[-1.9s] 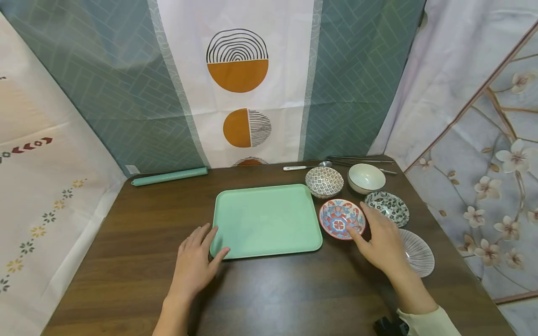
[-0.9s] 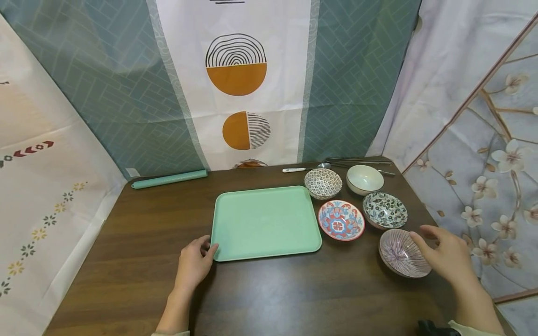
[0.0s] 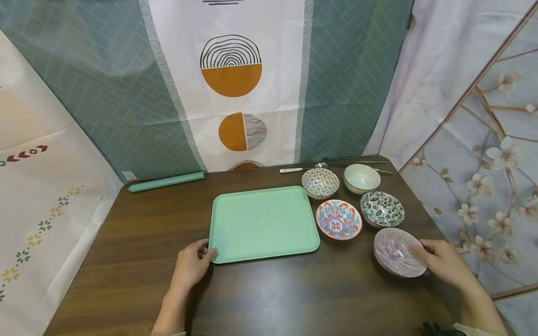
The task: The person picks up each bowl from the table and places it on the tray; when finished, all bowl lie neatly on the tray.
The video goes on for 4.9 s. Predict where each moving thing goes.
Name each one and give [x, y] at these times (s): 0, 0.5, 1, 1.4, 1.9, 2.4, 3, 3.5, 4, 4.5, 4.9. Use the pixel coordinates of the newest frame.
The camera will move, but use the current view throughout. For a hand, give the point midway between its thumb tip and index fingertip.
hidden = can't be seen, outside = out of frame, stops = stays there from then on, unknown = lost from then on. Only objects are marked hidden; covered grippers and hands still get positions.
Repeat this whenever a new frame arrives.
purple striped bowl: [400, 253] [381, 243] [338, 223] [314, 213] [292, 203] [271, 200] [251, 199] [233, 199] [230, 198] stops
right hand: [409, 250] [389, 237] [350, 222] [326, 213] [307, 207] [283, 204] [261, 205] [243, 204] [240, 203] [248, 205] [259, 202]

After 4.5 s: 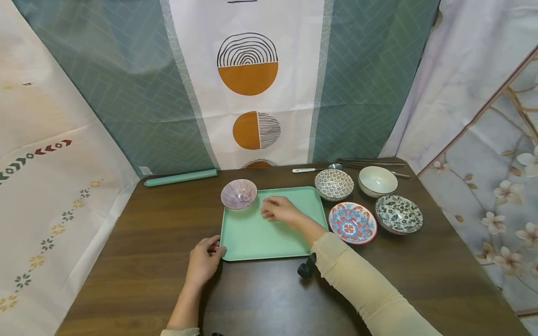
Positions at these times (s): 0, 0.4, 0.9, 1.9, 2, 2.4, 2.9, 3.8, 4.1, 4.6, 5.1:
green leaf-patterned bowl: [398, 214] [398, 214] [398, 214] [398, 214] [398, 214] [398, 214] [398, 214] [400, 211] [396, 206] [375, 198] [347, 196]
right hand: [260, 204] [272, 201] [299, 196] [394, 193] [401, 195] [414, 201] [418, 210] [417, 208] [412, 201] [389, 192] [359, 188]

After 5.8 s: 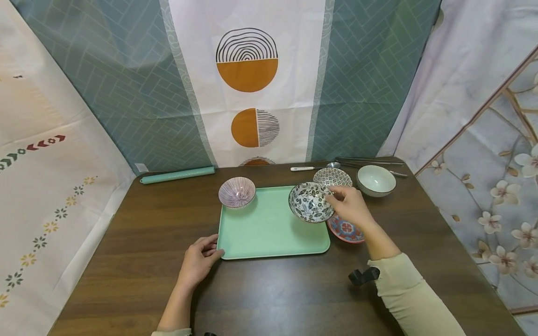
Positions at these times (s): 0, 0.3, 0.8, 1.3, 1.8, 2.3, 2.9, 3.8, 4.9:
green leaf-patterned bowl: [312, 203] [294, 210] [271, 219] [246, 229] [235, 232] stops
right hand: [325, 192] [305, 198] [280, 209] [255, 217] [246, 222] [268, 216] [303, 194] [375, 183] [385, 185]

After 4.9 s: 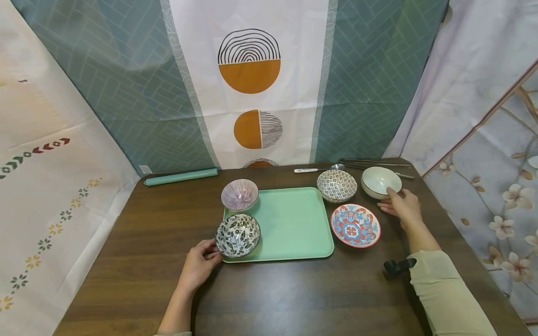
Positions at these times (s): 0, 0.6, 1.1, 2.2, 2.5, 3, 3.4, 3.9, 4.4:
white bowl with dark rim: [382, 182] [378, 186] [377, 177] [322, 188] [305, 197] [288, 207] [277, 210] stops
right hand: [391, 187] [392, 190] [392, 179] [336, 185] [319, 192] [300, 199] [287, 203] [293, 200] [332, 183]

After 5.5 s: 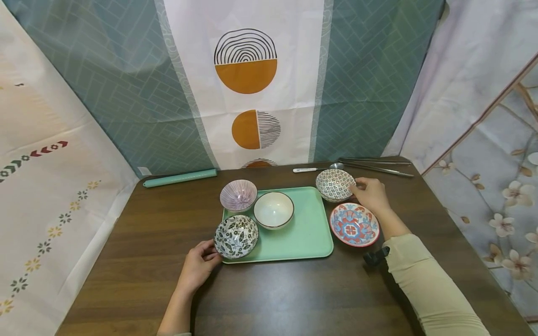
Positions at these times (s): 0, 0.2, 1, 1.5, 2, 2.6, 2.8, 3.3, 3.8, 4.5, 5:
lattice-patterned bowl: [335, 184] [336, 185] [322, 184] [308, 189] stops
red and blue floral bowl: [355, 225] [355, 225] [355, 225] [355, 225] [355, 225] [355, 225] [355, 225] [355, 225] [355, 225] [354, 225] [343, 223]
right hand: [352, 182] [351, 183] [339, 179] [324, 185] [321, 184] [331, 184] [336, 184] [350, 191] [357, 202] [360, 210] [349, 208]

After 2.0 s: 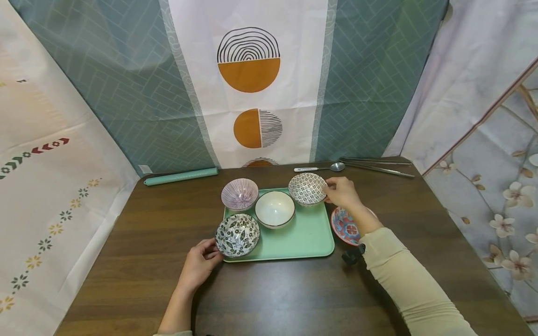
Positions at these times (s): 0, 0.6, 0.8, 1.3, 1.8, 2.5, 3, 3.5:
red and blue floral bowl: [354, 225] [354, 225] [354, 225] [354, 225] [354, 225] [356, 225] [344, 223] [327, 228]
right hand: [323, 184] [332, 183] [337, 184] [351, 190] [359, 202] [362, 209] [350, 207] [332, 212]

